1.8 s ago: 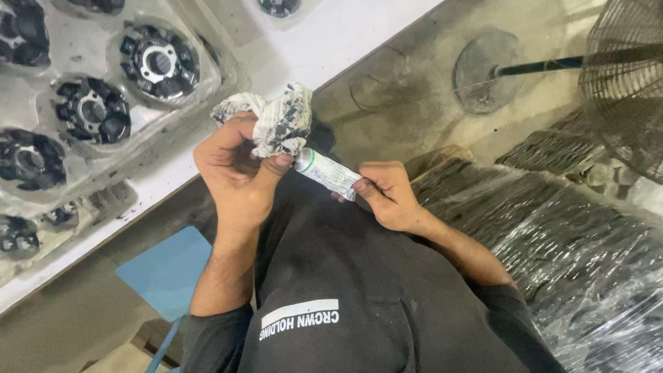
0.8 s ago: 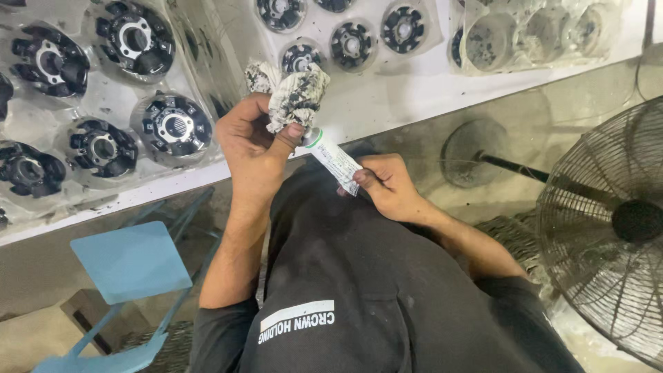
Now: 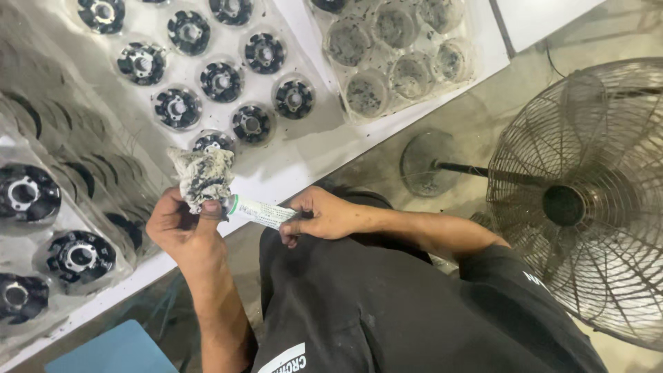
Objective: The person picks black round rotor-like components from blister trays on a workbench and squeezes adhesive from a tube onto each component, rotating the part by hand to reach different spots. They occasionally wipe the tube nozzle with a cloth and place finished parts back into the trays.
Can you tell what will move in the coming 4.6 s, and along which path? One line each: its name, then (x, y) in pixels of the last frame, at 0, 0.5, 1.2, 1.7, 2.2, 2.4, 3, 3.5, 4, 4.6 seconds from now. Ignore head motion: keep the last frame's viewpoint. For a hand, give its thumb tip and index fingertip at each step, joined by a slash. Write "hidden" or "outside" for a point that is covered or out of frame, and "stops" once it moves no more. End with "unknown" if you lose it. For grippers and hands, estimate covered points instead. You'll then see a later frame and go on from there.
stained white cloth: (204, 176) (198, 166) (151, 187) (142, 175) (163, 163) (169, 160) (193, 195) (157, 207) (187, 181) (368, 59)
white and blue adhesive tube: (261, 212) (249, 213) (207, 253) (211, 230) (238, 217) (237, 222) (244, 264) (225, 248) (257, 206) (434, 103)
left hand: (213, 194)/(203, 193) (201, 188)/(188, 181) (138, 216)/(140, 212) (144, 201)/(133, 177) (173, 189)/(162, 186) (174, 189)/(159, 178) (191, 222)/(188, 199) (163, 233)/(161, 224) (215, 204)/(199, 200) (395, 86)/(390, 84)
right hand: (283, 231)/(283, 236) (275, 229)/(272, 239) (276, 294)/(259, 297) (279, 248)/(267, 254) (288, 228)/(296, 218) (289, 239)/(277, 244) (282, 321)/(251, 306) (260, 273)/(235, 230) (286, 206)/(276, 191) (446, 116)/(452, 102)

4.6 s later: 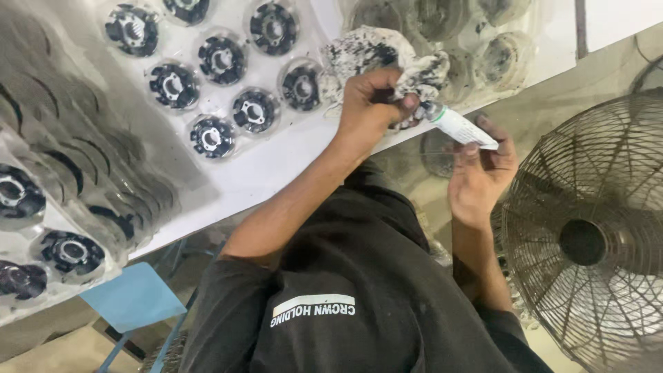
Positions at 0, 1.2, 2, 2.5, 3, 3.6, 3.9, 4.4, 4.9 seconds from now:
stained white cloth: (388, 64) (450, 30) stops
white and blue adhesive tube: (460, 127) (458, 66) (408, 63) (427, 119) (421, 149) (414, 138) (412, 142) (427, 133) (422, 145)
black round rotor component: (304, 87) (304, 85) (328, 110) (247, 119) (263, 151) (276, 132) (277, 132) (268, 139) (285, 135)
left hand: (417, 101)/(411, 99) (306, 84)/(290, 67) (334, 122)/(315, 112) (225, 170)/(209, 88) (220, 204)/(249, 126) (235, 160)/(270, 110) (230, 157)/(268, 107) (206, 166)/(241, 120) (225, 144)/(265, 108)
right hand: (471, 145)/(483, 125) (478, 76)/(469, 53) (431, 70)/(422, 46) (444, 130)/(465, 97) (439, 152)/(466, 130) (435, 140)/(453, 131) (431, 146)/(452, 136) (444, 138)/(466, 128) (443, 147)/(460, 141)

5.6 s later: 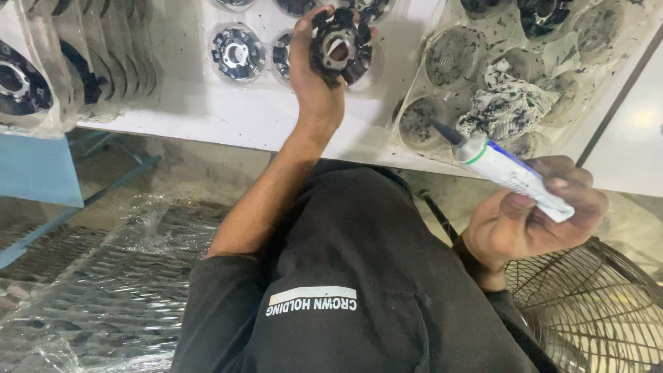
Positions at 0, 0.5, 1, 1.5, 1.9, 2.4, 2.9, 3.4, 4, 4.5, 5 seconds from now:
white and blue adhesive tube: (506, 172) (538, 145) (477, 105) (458, 147) (444, 181) (431, 197) (419, 229) (413, 227) (413, 233) (423, 227) (424, 220)
black round rotor component: (339, 48) (356, 59) stops
black round rotor component: (284, 56) (298, 58) (317, 78) (216, 55) (225, 30) (246, 126) (270, 210) (291, 183) (283, 164) (319, 144) (324, 135)
left hand: (304, 32)/(332, 16) (334, 61)/(328, 45) (327, 96)/(310, 74) (197, 100)/(193, 5) (157, 20)/outside (181, 89)/(261, 58) (238, 234)/(311, 156) (259, 199)/(324, 141) (209, 164)/(285, 124) (253, 119)/(315, 100) (260, 98)/(329, 88)
right hand: (516, 189)/(551, 185) (569, 167)/(569, 146) (506, 127)/(504, 103) (478, 172)/(493, 140) (456, 203)/(496, 180) (436, 221)/(482, 213) (431, 247)/(468, 253) (432, 246)/(454, 255) (423, 259)/(456, 267) (435, 248)/(464, 262) (436, 244)/(469, 252)

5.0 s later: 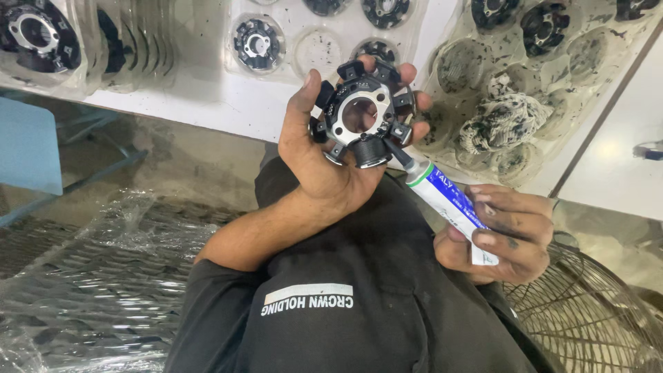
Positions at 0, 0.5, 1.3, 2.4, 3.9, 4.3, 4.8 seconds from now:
white and blue adhesive tube: (446, 202) (519, 167) (514, 143) (399, 170) (296, 199) (292, 195) (294, 193)
black round rotor component: (360, 114) (294, 45) (315, 49) stops
black round rotor component: (386, 7) (386, 7) (394, 6) (1, 103) outside (11, 69) (58, 71)
left hand: (305, 72)/(372, 68) (267, 20)/(286, 9) (404, 30)/(386, 1) (159, 56)/(256, 22) (72, 85)/(145, 68) (61, 60)/(142, 51) (74, 58)/(138, 37)
right hand: (458, 224)/(488, 232) (552, 184)/(567, 168) (538, 148)/(530, 135) (405, 197)/(431, 177) (303, 214)/(313, 236) (298, 212)/(314, 231) (306, 209)/(314, 224)

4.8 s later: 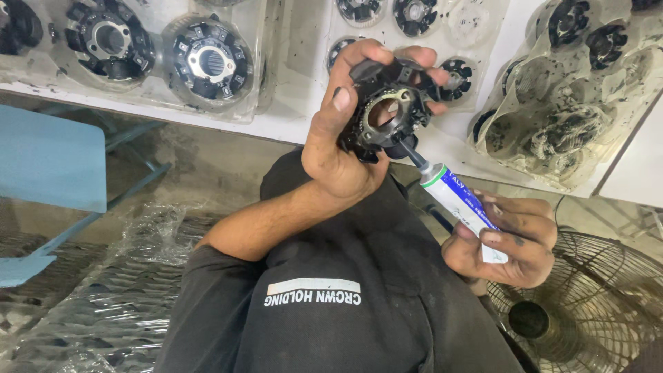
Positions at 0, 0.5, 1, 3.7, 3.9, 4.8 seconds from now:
white and blue adhesive tube: (458, 203) (482, 201) (455, 185) (583, 129) (559, 120) (479, 189)
black round rotor component: (384, 112) (377, 109) (367, 103) (468, 18) stops
black round rotor component: hidden hidden hidden outside (446, 3) (412, 118)
left hand: (344, 96)/(383, 76) (334, 95)/(377, 71) (329, 82)/(375, 66) outside outside (380, 126)/(433, 83)
right hand: (466, 217)/(494, 230) (496, 215)/(527, 232) (467, 197)/(492, 214) (604, 146)/(609, 129) (584, 137)/(592, 118) (491, 211)/(527, 215)

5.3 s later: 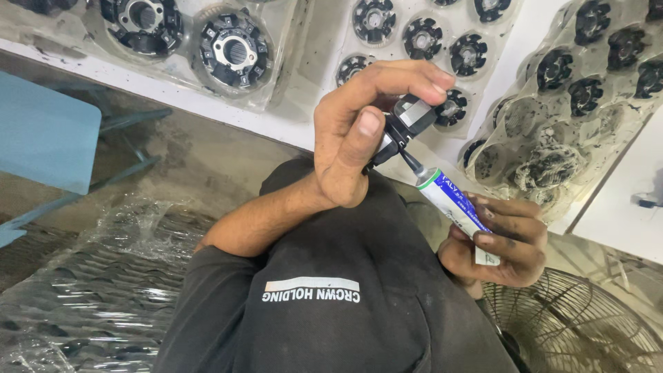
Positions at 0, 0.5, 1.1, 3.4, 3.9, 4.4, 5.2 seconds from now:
white and blue adhesive tube: (453, 205) (455, 204) (478, 204) (537, 137) (542, 84) (483, 144) (440, 201)
black round rotor component: (400, 126) (395, 121) (387, 118) hidden hidden hidden hidden
black round rotor component: hidden hidden hidden hidden (478, 98) (424, 90) (386, 120)
left hand: (368, 117)/(426, 101) (352, 100)/(415, 89) (344, 95)/(386, 78) outside (484, 127)/(475, 90) (389, 91)/(433, 54) (366, 136)/(412, 98)
right hand: (463, 220)/(489, 232) (464, 217)/(490, 231) (479, 230)/(511, 237) (559, 146)/(562, 134) (543, 109)/(556, 95) (490, 167)/(514, 153) (448, 209)/(473, 225)

